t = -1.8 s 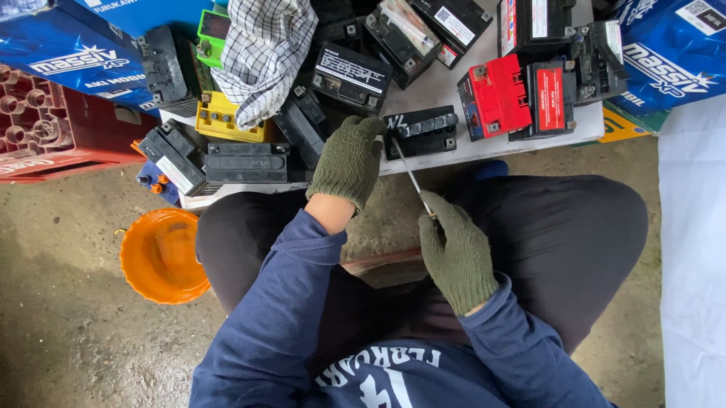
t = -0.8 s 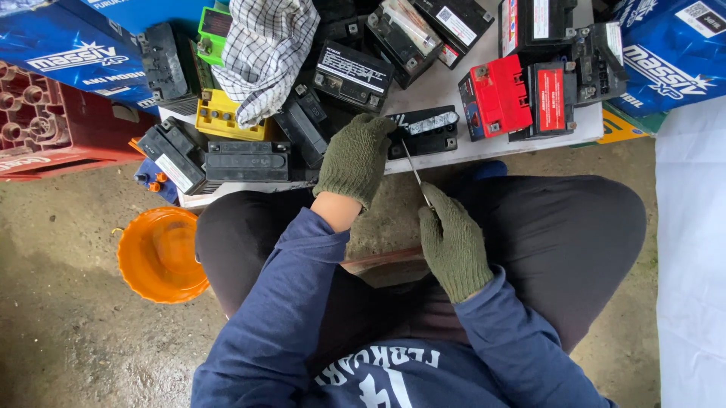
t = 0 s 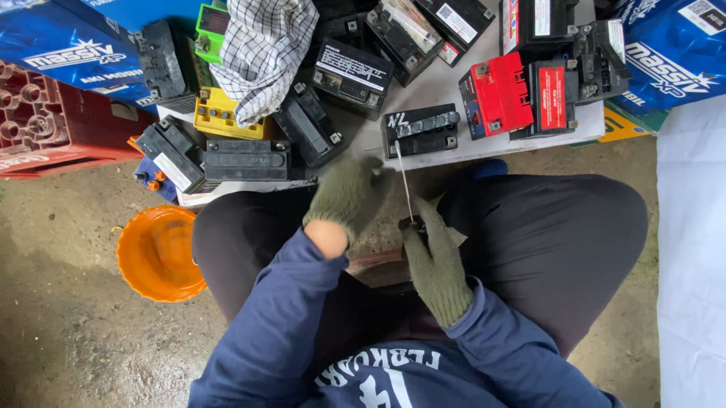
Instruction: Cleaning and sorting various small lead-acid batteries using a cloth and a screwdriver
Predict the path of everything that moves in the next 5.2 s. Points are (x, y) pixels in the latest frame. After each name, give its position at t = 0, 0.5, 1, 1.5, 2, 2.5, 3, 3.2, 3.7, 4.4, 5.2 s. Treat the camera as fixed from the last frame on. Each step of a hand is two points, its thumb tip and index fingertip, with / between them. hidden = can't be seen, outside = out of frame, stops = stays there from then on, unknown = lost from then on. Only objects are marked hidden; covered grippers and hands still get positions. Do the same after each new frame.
screwdriver with black and orange handle: (410, 206) (402, 199) (383, 190) (374, 185) (375, 183) (374, 180) (365, 155) (359, 147) (361, 119) (336, 62) (326, 53)
black battery cap strip: (427, 125) (427, 125) (427, 125) (426, 120) (426, 116) (425, 113) (458, 74) (467, 61) (452, 75) (466, 13) (432, 27)
left hand: (394, 171)/(387, 167) (400, 199)/(399, 196) (384, 185)/(391, 193) (372, 183)/(378, 191) (376, 184)/(379, 191) (374, 180)/(382, 189) (360, 167)/(376, 157) (358, 159)/(371, 139) (365, 131)/(370, 111) (342, 63)/(346, 41) (334, 53)/(340, 36)
right hand: (409, 237)/(411, 201) (386, 234)/(398, 195) (418, 194)/(416, 163) (404, 137)/(406, 120) (406, 137)/(402, 119) (422, 120)/(416, 100) (447, 90)/(440, 62) (451, 77)/(448, 53) (455, 67)/(451, 44) (482, 34)/(489, 15) (460, 49)/(466, 25)

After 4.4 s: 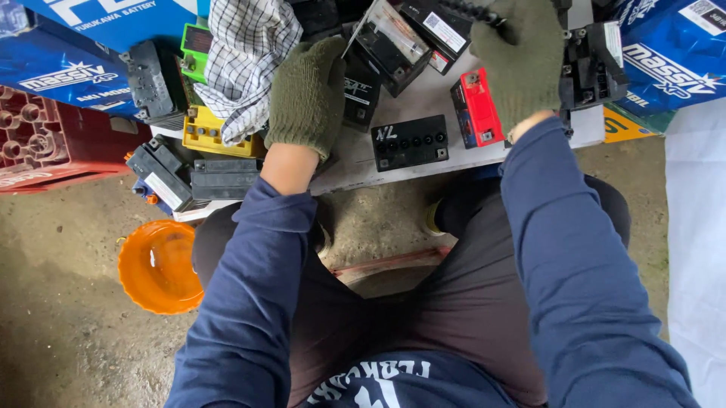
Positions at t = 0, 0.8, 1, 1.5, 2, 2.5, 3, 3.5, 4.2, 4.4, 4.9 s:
screwdriver with black and orange handle: (338, 62) (329, 52) (331, 64) (339, 77) (331, 69) (570, 74) stops
black battery marked 7N: (410, 144) (410, 144) (410, 144) (410, 144) (411, 138) (432, 151) outside outside outside outside outside
black battery cap strip: (471, 11) (438, 25) (434, 29) (613, 30) stops
left hand: (340, 64)/(344, 41) (332, 54)/(338, 36) (329, 51)/(333, 35) (328, 58)/(325, 38) (324, 61)/(323, 37) (330, 91)/(337, 47) (486, 244)/(549, 155) (693, 329)/outside (710, 259)/(683, 224) (696, 248)/(647, 217) outside/(691, 221)
right hand: (485, 33)/(491, 13) (462, 48)/(468, 24) (456, 54)/(466, 28) (418, 162)/(414, 94) (414, 160)/(409, 110) (428, 176)/(428, 124) (538, 247)/(574, 199) outside (711, 269)/(668, 237) (664, 255)/(645, 222) (663, 268)/(630, 229)

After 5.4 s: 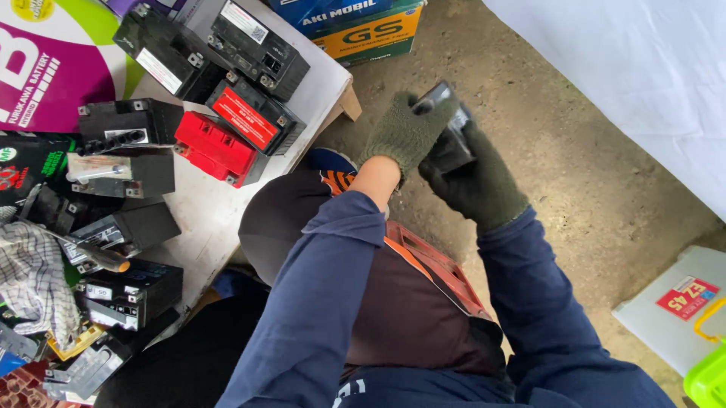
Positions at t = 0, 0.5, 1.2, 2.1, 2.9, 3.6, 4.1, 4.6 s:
black battery marked 7N: (444, 128) (430, 127) (416, 104) (430, 108) (442, 99) (453, 106) (447, 110) (445, 110)
left hand: (449, 108)/(428, 108) (434, 116)/(403, 98) (428, 106)/(399, 82) (438, 116)/(413, 94) (452, 74)/(433, 57) (460, 75)/(437, 57) (457, 80)/(430, 57) (462, 75)/(437, 65)
right hand: (470, 113)/(439, 129) (450, 127)/(416, 124) (422, 132)/(442, 84) (424, 143)/(459, 87) (492, 108)/(489, 80) (578, 93)/(611, 46) (503, 127)/(549, 68) (483, 129)/(471, 111)

